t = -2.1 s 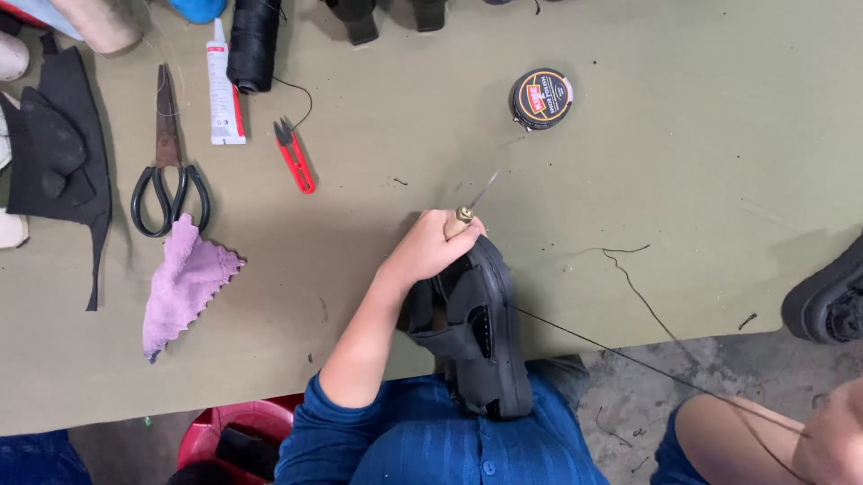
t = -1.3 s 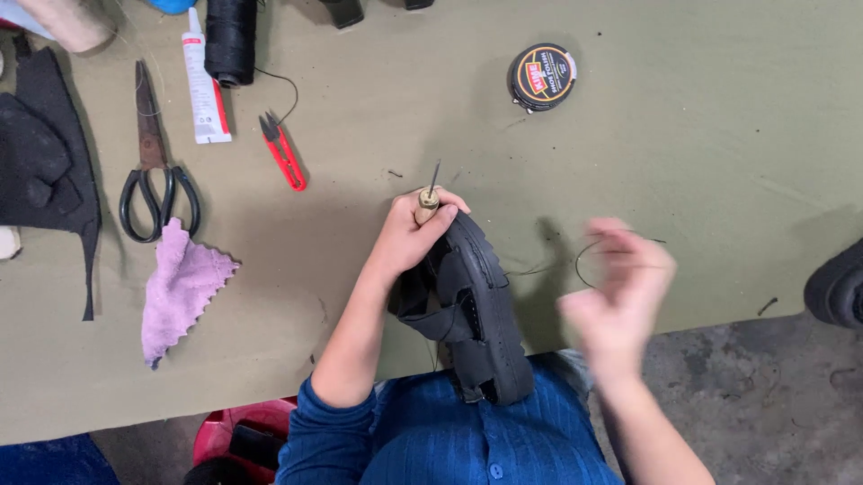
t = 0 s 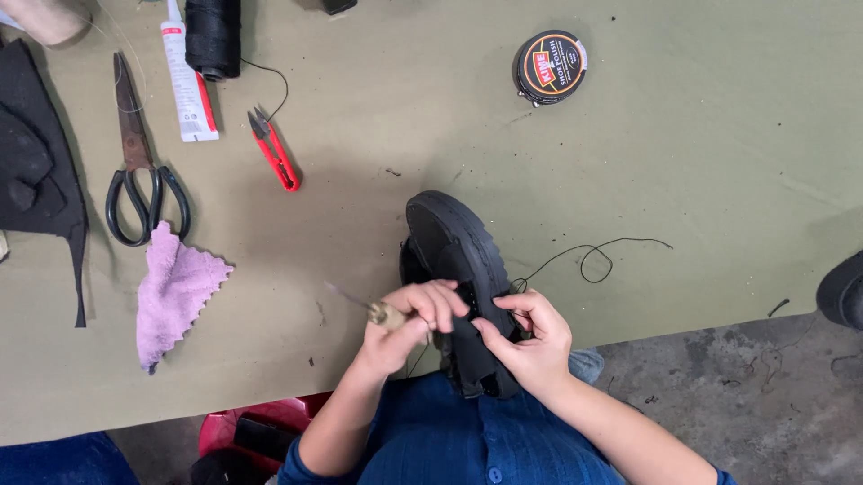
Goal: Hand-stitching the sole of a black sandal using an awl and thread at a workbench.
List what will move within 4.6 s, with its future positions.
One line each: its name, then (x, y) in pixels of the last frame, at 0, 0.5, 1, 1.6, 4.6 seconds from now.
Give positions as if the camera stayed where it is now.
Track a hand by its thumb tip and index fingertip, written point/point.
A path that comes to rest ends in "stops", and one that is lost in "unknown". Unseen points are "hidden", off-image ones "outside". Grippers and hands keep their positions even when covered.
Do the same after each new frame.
black sandal: (461, 291) (460, 291) (438, 293) (432, 285) (448, 297)
wooden-handled awl: (379, 313) (375, 247) (363, 244) (369, 246) hidden
left hand: (427, 321)/(431, 330) (397, 268)/(399, 274) (387, 266)/(387, 268) (403, 263)/(397, 267) unknown
right hand: (479, 319)/(498, 305) (477, 322)/(491, 305) (457, 341)/(457, 334) (443, 365)/(457, 366) (475, 375)/(464, 259)

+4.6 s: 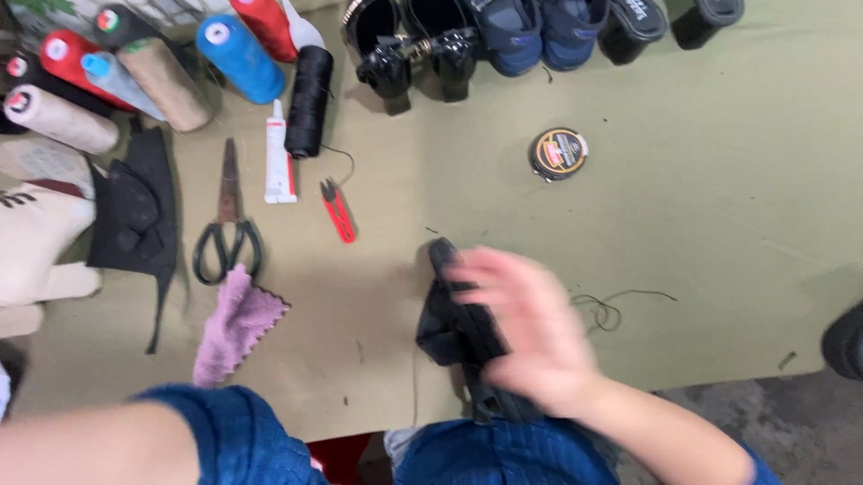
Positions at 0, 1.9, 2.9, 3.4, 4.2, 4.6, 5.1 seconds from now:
black sandal: (469, 331) (469, 331) (468, 326) (465, 308) (472, 313) stops
wooden-handled awl: hidden (347, 472) outside outside (409, 396) (120, 427) (303, 317)
length of black thread: (604, 307) (604, 307) (604, 307) (604, 307) (599, 302) (620, 300) (629, 272)

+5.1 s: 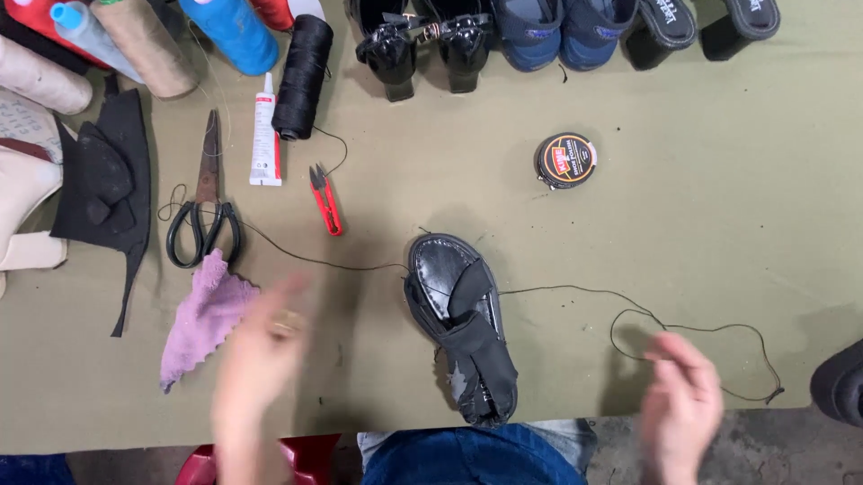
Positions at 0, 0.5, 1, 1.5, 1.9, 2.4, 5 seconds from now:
black sandal: (462, 327) (463, 324) (463, 323) (463, 321) (464, 321) (462, 319) (442, 322)
wooden-handled awl: (283, 325) (243, 371) (387, 280) (358, 304) (395, 260) (388, 258) (314, 360)
length of black thread: (634, 307) (634, 307) (634, 307) (627, 296) (628, 299) (622, 298) (580, 296)
left hand: (296, 320)/(299, 281) (278, 345)/(274, 328) (385, 296)/(389, 251) (405, 306)/(411, 313) (429, 289)/(413, 294) (420, 280)/(403, 293) (324, 344)/(342, 297)
right hand: (659, 365)/(671, 345) (483, 396)/(499, 334) (484, 379)/(495, 336) (493, 357)/(503, 317) (476, 346)/(477, 310) (478, 343)/(476, 310) (505, 344)/(505, 313)

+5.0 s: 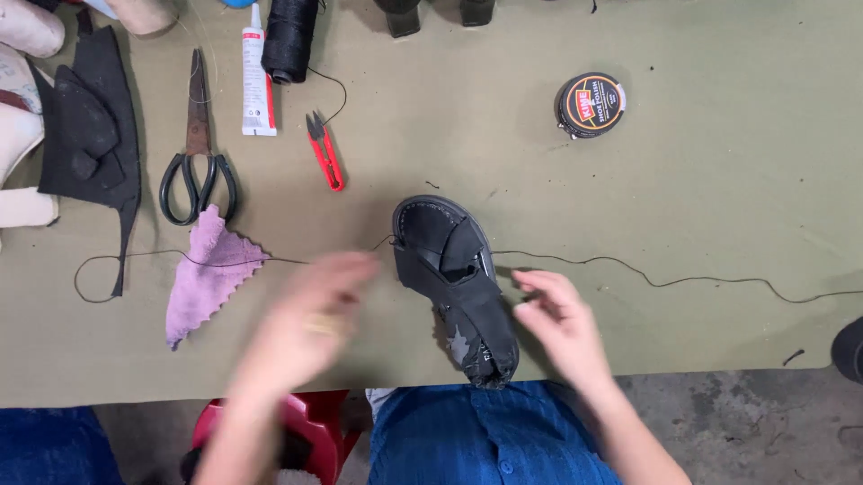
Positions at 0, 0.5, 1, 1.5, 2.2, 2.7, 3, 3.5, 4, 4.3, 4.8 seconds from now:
black sandal: (456, 287) (453, 284) (452, 290) (449, 282) (445, 280) (443, 279) (441, 284) (448, 279) (440, 277) stops
wooden-handled awl: (324, 326) (442, 355) (341, 332) (377, 285) (425, 301) (431, 294) (436, 290) (441, 286) (444, 281) stops
left hand: (333, 310)/(351, 261) (450, 338)/(472, 324) (374, 308)/(373, 277) (379, 312)/(373, 280) (416, 322)/(424, 279) (423, 311)/(432, 275) (426, 305)/(437, 272) (426, 303)/(442, 264) (433, 295)/(443, 262) stops
right hand: (522, 310)/(522, 279) (477, 333)/(490, 279) (475, 336)/(471, 298) (479, 333)/(470, 296) (477, 330)/(468, 299) (477, 331)/(468, 296) (476, 338)/(475, 298) (486, 327)/(482, 299) stops

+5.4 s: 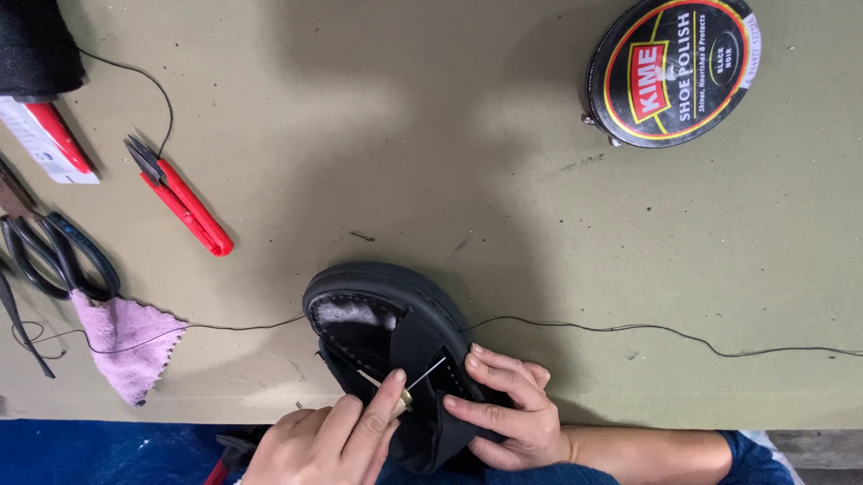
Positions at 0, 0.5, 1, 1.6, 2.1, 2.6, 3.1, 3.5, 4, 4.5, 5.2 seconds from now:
black sandal: (395, 357) (395, 357) (396, 356) (396, 356) (385, 368) (381, 367) (380, 363) (381, 363) (385, 357) (388, 355) (389, 338)
wooden-handled awl: (401, 399) (402, 397) (405, 395) (405, 393) (382, 416) (374, 411) (377, 402) (376, 396) (383, 391) (391, 385) (386, 354)
left hand: (388, 415)/(396, 371) (390, 413)/(397, 371) (398, 411)/(402, 369) (396, 411)/(403, 367) (348, 430)/(382, 408) (354, 438)/(359, 401) (351, 422)/(368, 399) (359, 424)/(366, 394) (372, 407)/(376, 383) (357, 404)/(386, 379) (373, 398)/(370, 356)
right hand: (467, 418)/(449, 404) (469, 418)/(449, 403) (470, 419)/(449, 404) (472, 417)/(445, 400) (473, 422)/(439, 405) (473, 422)/(440, 404) (471, 415)/(442, 402) (473, 416)/(441, 400) (478, 418)/(441, 399) (477, 415)/(443, 399) (458, 391)/(438, 370)

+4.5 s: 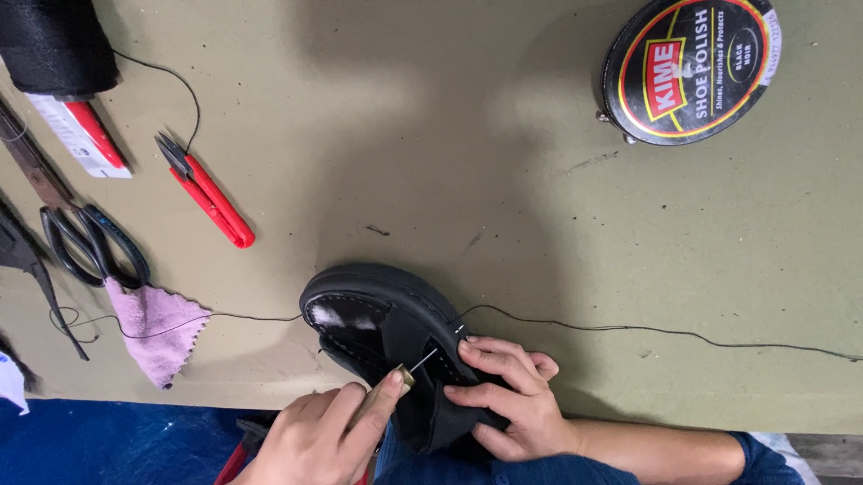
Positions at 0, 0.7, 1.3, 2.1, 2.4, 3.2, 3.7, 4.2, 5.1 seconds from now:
black sandal: (398, 350) (399, 333) (436, 386) (445, 411) (447, 402) (451, 395) (442, 411) (467, 346) (456, 345)
wooden-handled awl: (399, 380) (395, 349) (397, 382) (407, 405) (409, 398) (414, 391) (420, 391) (453, 342) (452, 353)
length of black thread: (614, 327) (614, 327) (614, 327) (574, 427) (504, 374) (507, 376) (497, 376) (521, 278) (534, 272)
left hand: (366, 397)/(394, 373) (382, 391)/(380, 350) (384, 394)/(380, 378) (402, 410)/(393, 399) (404, 406)/(394, 392) (407, 399)/(398, 384) (416, 407)/(411, 382) (451, 369)/(450, 341) (451, 384)/(449, 350)
right hand: (485, 412)/(450, 395) (465, 388)/(446, 366) (539, 418)/(524, 363) outside (491, 447)/(477, 442) (492, 433)/(496, 436) (483, 433)/(486, 450) (530, 345)/(511, 350) (477, 362)/(508, 337)

